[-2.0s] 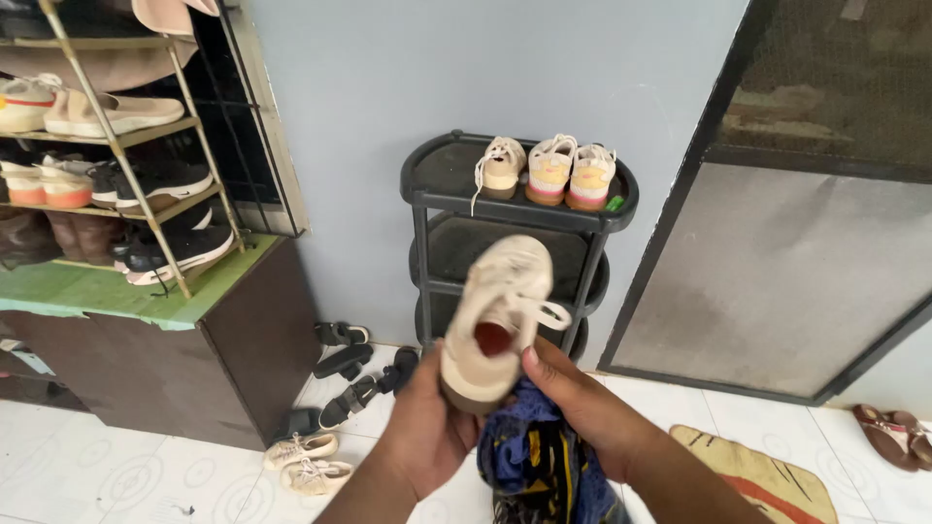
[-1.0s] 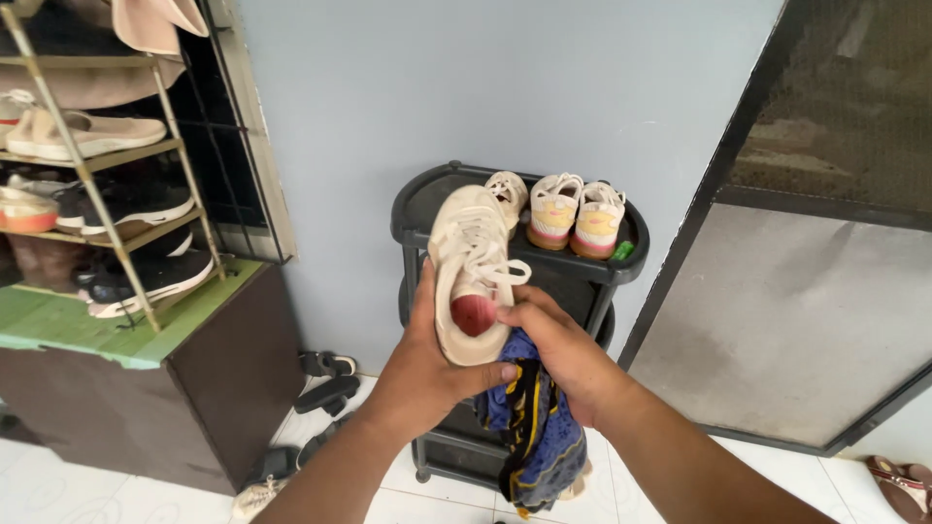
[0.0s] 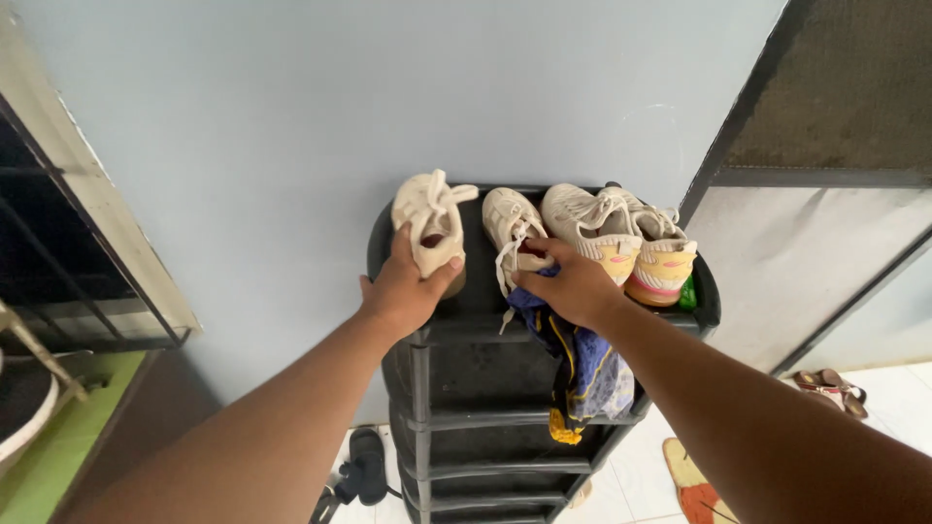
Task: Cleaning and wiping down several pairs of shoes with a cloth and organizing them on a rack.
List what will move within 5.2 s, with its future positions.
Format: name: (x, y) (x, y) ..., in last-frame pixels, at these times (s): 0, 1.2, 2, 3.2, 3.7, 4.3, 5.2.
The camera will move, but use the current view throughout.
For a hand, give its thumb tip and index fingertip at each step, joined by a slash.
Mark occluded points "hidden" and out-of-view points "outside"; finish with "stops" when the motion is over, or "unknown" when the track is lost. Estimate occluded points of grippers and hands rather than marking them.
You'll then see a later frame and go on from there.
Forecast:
cream lace-up sneaker: (430, 226) (447, 236) (448, 238) (448, 241) (443, 237) (443, 222) (443, 222)
blue, black and yellow cloth: (582, 358) (576, 357) (576, 358) (572, 354) (569, 348) (602, 436) outside
left hand: (457, 262)/(404, 224) (465, 281)/(417, 223) (471, 279)/(420, 242) (472, 275)/(413, 240) (451, 259)/(397, 226) (494, 401)/(481, 396) outside
right hand: (517, 280)/(532, 245) (530, 267)/(550, 234) (520, 282)/(550, 238) (522, 278)/(561, 240) (550, 279)/(555, 260) (647, 339)/(625, 327) outside

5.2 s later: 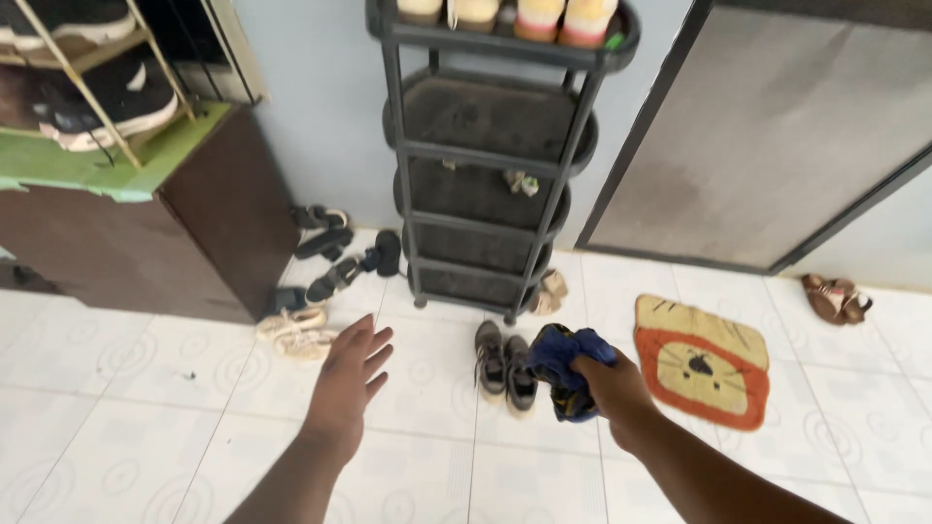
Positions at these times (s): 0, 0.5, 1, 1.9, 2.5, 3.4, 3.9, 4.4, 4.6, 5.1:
blue, black and yellow cloth: (565, 370) (538, 438) (548, 441) (504, 430) (521, 411) (513, 249) (409, 147) (396, 137) (472, 7) (354, 195)
black sneaker with white stripes: (520, 373) (520, 373) (520, 373) (508, 374) (516, 380) (418, 219) (411, 209) (410, 206) (413, 186) (402, 194)
left hand: (366, 335)/(376, 321) (363, 369)/(376, 364) (424, 367)/(430, 369) (453, 386)/(454, 386) (460, 392)/(460, 398) (417, 252)/(421, 269) (391, 259)/(372, 250) (388, 255)/(374, 247) (384, 261)/(373, 243) (381, 271)/(365, 244)
right hand: (578, 363)/(581, 353) (548, 432)/(565, 419) (553, 438)/(575, 403) (505, 430)/(516, 390) (530, 410)/(537, 390) (532, 247)/(527, 207) (454, 169)/(425, 127) (450, 172)/(405, 130) (499, 60)/outside (377, 245)/(330, 151)

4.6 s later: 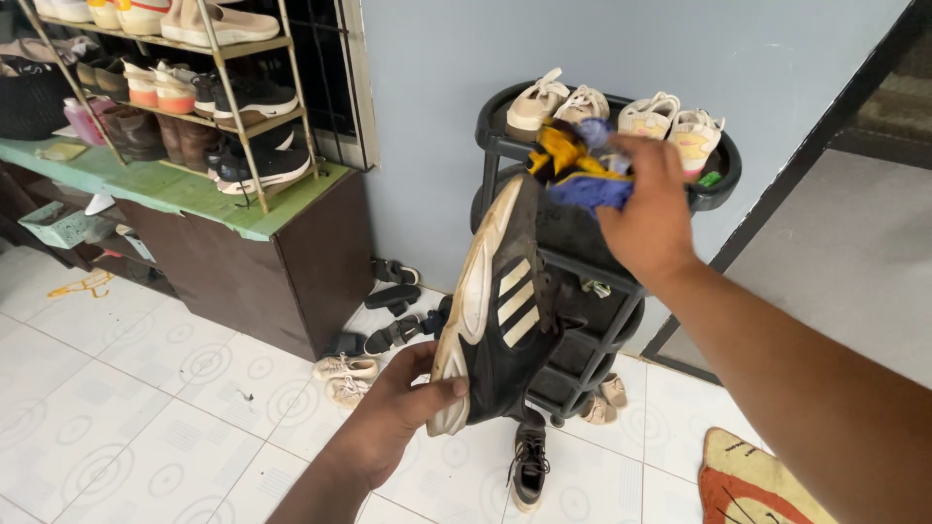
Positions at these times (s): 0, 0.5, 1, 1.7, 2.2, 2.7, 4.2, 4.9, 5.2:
blue, black and yellow cloth: (582, 164) (446, 321) (529, 184) (503, 346) (438, 325) (522, 262) (508, 285) (564, 206) (507, 258)
black sneaker with white stripes: (498, 306) (485, 306) (486, 315) (414, 239) (416, 234) (435, 267) (476, 316) (462, 309) (447, 286)
left hand: (459, 383)/(450, 351) (453, 383)/(442, 346) (451, 384)/(442, 356) (410, 265)/(439, 272) (429, 285)/(467, 266) (409, 275)/(473, 298) (442, 300)/(478, 340) (424, 316)/(404, 340) (422, 299)/(409, 304)
right hand: (600, 209)/(605, 151) (456, 367)/(435, 284) (562, 223)/(564, 171) (509, 371)/(509, 310) (472, 352)/(446, 281) (547, 269)/(573, 219) (512, 284)/(524, 226) (595, 219)/(611, 142) (525, 285)/(541, 192)

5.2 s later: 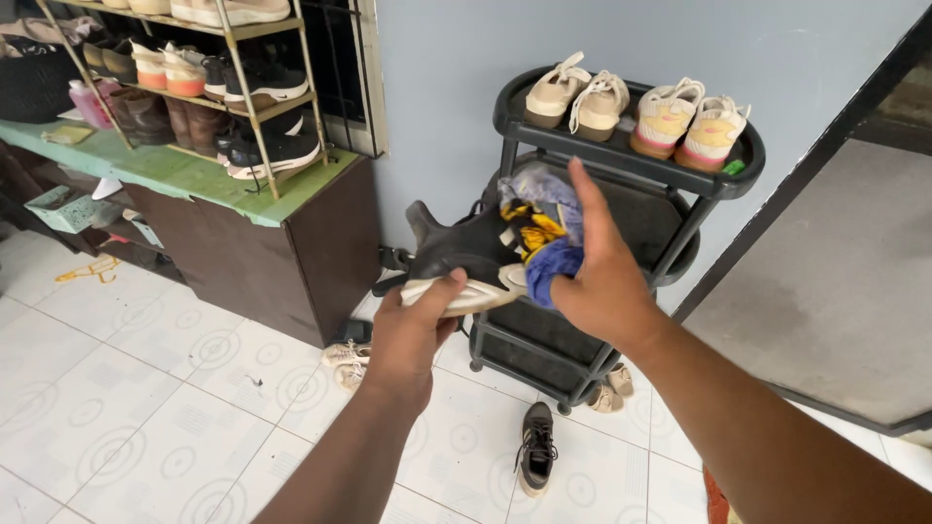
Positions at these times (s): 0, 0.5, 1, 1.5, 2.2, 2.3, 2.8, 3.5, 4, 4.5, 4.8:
blue, black and yellow cloth: (542, 233) (477, 250) (604, 217) (547, 223) (523, 358) (545, 314) (570, 222) (589, 242) (617, 215) (659, 220) (676, 225)
black sneaker with white stripes: (475, 262) (524, 235) (502, 251) (490, 247) (490, 241) (479, 239) (482, 262) (492, 269) (500, 263) (517, 265) (487, 250)
left hand: (455, 274)/(436, 280) (463, 270)/(449, 279) (452, 270)/(440, 268) (470, 279)/(438, 268) (433, 281)/(415, 266) (428, 279)/(412, 265) (441, 288)/(422, 262) (449, 299)/(430, 271) (441, 291)/(433, 267) (490, 319)/(464, 276) (457, 272)/(420, 255)
right hand: (559, 260)/(581, 163) (507, 299)/(506, 236) (640, 256)/(621, 196) (562, 274)/(575, 197) (538, 354)/(512, 300) (562, 303)/(552, 262) (563, 283)/(565, 194) (586, 264)/(599, 186) (618, 237)/(647, 169) (668, 207)/(640, 202) (715, 202)/(717, 169)

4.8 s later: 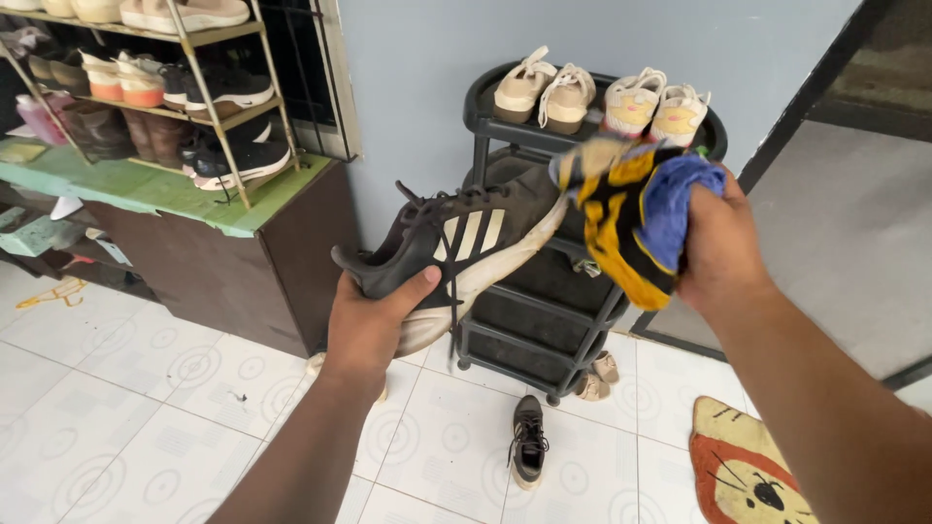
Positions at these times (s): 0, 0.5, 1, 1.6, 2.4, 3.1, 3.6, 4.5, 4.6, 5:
blue, black and yellow cloth: (638, 211) (546, 233) (598, 240) (510, 272) (541, 282) (493, 234) (528, 267) (628, 216) (631, 211) (569, 224)
black sneaker with white stripes: (459, 247) (457, 253) (449, 273) (448, 247) (459, 256) (437, 258) (451, 268) (498, 284) (501, 286) (499, 277)
left hand: (429, 271)/(392, 257) (456, 263)/(413, 248) (415, 307)/(379, 269) (455, 293)/(402, 250) (453, 294)/(403, 263) (484, 286)/(413, 251) (457, 304)/(433, 261) (406, 269)/(400, 255) (441, 336)/(427, 276) (455, 313)/(429, 236)
right hand: (672, 187)/(672, 155) (557, 264)/(563, 192) (600, 231)/(628, 166) (521, 301)/(531, 200) (548, 310)/(537, 251) (527, 238)/(538, 158) (526, 251)/(544, 186) (616, 204)/(646, 159) (616, 196)/(642, 151) (593, 247)/(586, 202)

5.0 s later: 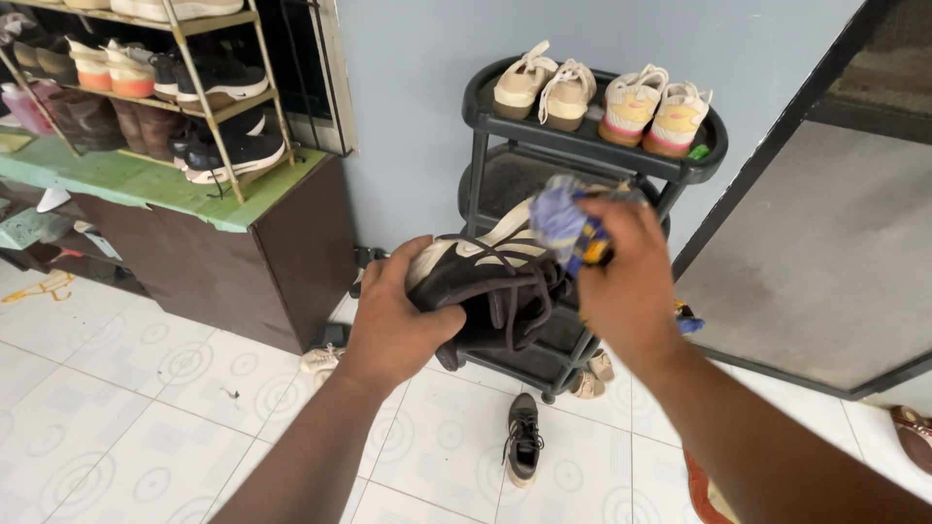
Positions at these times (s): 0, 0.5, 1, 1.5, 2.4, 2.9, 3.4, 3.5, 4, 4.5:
blue, black and yellow cloth: (571, 226) (533, 274) (568, 222) (512, 262) (621, 255) (625, 223) (680, 254) (666, 259) (646, 188) (640, 198)
black sneaker with white stripes: (498, 279) (480, 274) (494, 274) (541, 304) (608, 263) (603, 278) (596, 274) (577, 276) (557, 266) (563, 268)
left hand: (453, 316)/(427, 237) (442, 315)/(425, 225) (456, 315)/(410, 198) (510, 307)/(448, 181) (595, 301)/(567, 172) (570, 324)/(532, 211) (549, 325)/(483, 223) (533, 330)/(462, 233) (510, 332)/(462, 253) (517, 339)/(460, 267)
right hand: (595, 250)/(588, 203) (567, 314)/(515, 261) (591, 247)/(572, 205) (553, 275)/(515, 232) (628, 275)/(613, 223) (611, 248)/(610, 207) (672, 204)/(682, 170) (660, 210)/(668, 179) (714, 127)/(650, 130) (668, 148)/(654, 143)

